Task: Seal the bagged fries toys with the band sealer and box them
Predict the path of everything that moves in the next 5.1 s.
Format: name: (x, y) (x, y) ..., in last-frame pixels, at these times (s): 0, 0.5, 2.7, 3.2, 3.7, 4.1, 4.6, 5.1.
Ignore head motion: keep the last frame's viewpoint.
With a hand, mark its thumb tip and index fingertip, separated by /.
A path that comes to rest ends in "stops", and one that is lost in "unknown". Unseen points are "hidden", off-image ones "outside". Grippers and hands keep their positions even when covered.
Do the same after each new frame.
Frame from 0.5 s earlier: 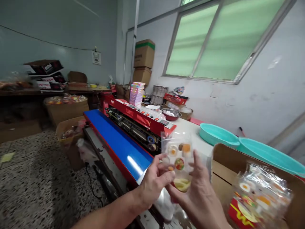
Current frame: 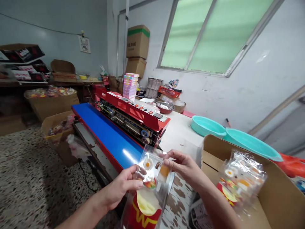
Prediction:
bagged fries toy: (148, 193) (141, 190) hidden hidden hidden hidden hidden hidden
bagged fries toy: (236, 184) (236, 184) (246, 182) (259, 167) (215, 171) (201, 191) (166, 183) (158, 182)
left hand: (143, 185)/(146, 174) (146, 165)/(141, 147) unknown
right hand: (165, 160)/(164, 161) (156, 159)/(156, 162) (229, 173)/(271, 183) (231, 160)/(278, 157) (189, 158)/(230, 136) (202, 155)/(200, 161) (175, 153)/(175, 158) (168, 154)/(169, 158)

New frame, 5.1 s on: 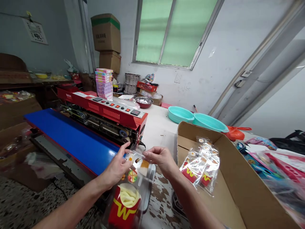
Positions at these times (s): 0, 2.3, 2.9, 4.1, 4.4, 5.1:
bagged fries toy: (129, 191) hidden (20, 113) hidden hidden hidden
bagged fries toy: (192, 167) (208, 161) (156, 159) (119, 175) (113, 167) (83, 142)
bagged fries toy: (209, 173) (209, 173) (209, 173) (209, 173) (209, 173) (211, 161)
left hand: (134, 158)/(130, 143) (114, 142)/(112, 138) (153, 157)/(149, 142) (129, 144)/(125, 143) (122, 141)/(117, 140) (114, 135)/(110, 130)
right hand: (144, 152)/(146, 154) (193, 158)/(215, 149) unknown

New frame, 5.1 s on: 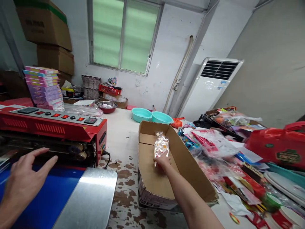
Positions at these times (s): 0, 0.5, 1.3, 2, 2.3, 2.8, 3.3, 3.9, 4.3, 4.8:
bagged fries toy: (162, 150) (129, 133) (72, 214) (58, 208) (46, 205) outside outside hidden hidden hidden
bagged fries toy: hidden (154, 163) (154, 163) (154, 163) (154, 163) (154, 163) (159, 149) (137, 141) (99, 189) (78, 223)
left hand: (56, 157)/(49, 151) (95, 158)/(89, 148) (84, 168)/(92, 166) (78, 161)/(77, 161) (68, 163)/(64, 162) (30, 160)/(20, 153) (65, 169)/(62, 161) (97, 164)/(90, 153) (102, 179)/(105, 162) (95, 177)/(89, 158)
right hand: (154, 160)/(168, 152) (129, 149)/(143, 127) (103, 158)/(106, 160) (95, 157)/(102, 152) (88, 155)/(96, 152) (155, 142)/(165, 141) (156, 147)/(167, 144) (130, 156)/(143, 131) (112, 163)/(132, 134) (104, 161)/(110, 165)

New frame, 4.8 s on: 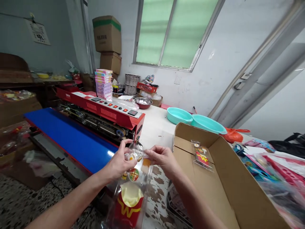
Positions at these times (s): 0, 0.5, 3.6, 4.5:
bagged fries toy: (131, 190) (123, 192) hidden hidden
bagged fries toy: (202, 156) (202, 156) (203, 137) (140, 193)
left hand: (136, 161)/(132, 143) (131, 149)/(130, 144) unknown
right hand: (146, 149)/(150, 155) (140, 152)/(143, 156) (201, 150)/(222, 139) (159, 158)/(161, 158)

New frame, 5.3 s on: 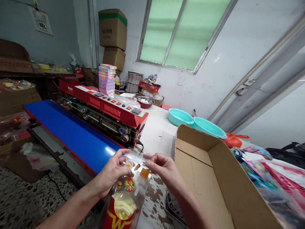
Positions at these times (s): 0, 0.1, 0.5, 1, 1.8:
bagged fries toy: (126, 197) (126, 196) (125, 200) (124, 200) (121, 176)
left hand: (133, 167)/(131, 151) (135, 166)/(132, 151) (138, 167)/(132, 149) (132, 155)/(132, 157) (130, 146)/(127, 145)
right hand: (146, 162)/(151, 167) (145, 163)/(149, 168) (140, 165)/(142, 168) (140, 163)/(142, 167) (140, 145)/(144, 145)

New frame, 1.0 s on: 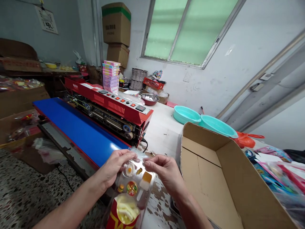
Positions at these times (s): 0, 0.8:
bagged fries toy: (129, 198) (126, 173)
left hand: (136, 152)/(136, 155) (134, 143)/(131, 143)
right hand: (145, 162)/(147, 165) (144, 143)/(149, 143)

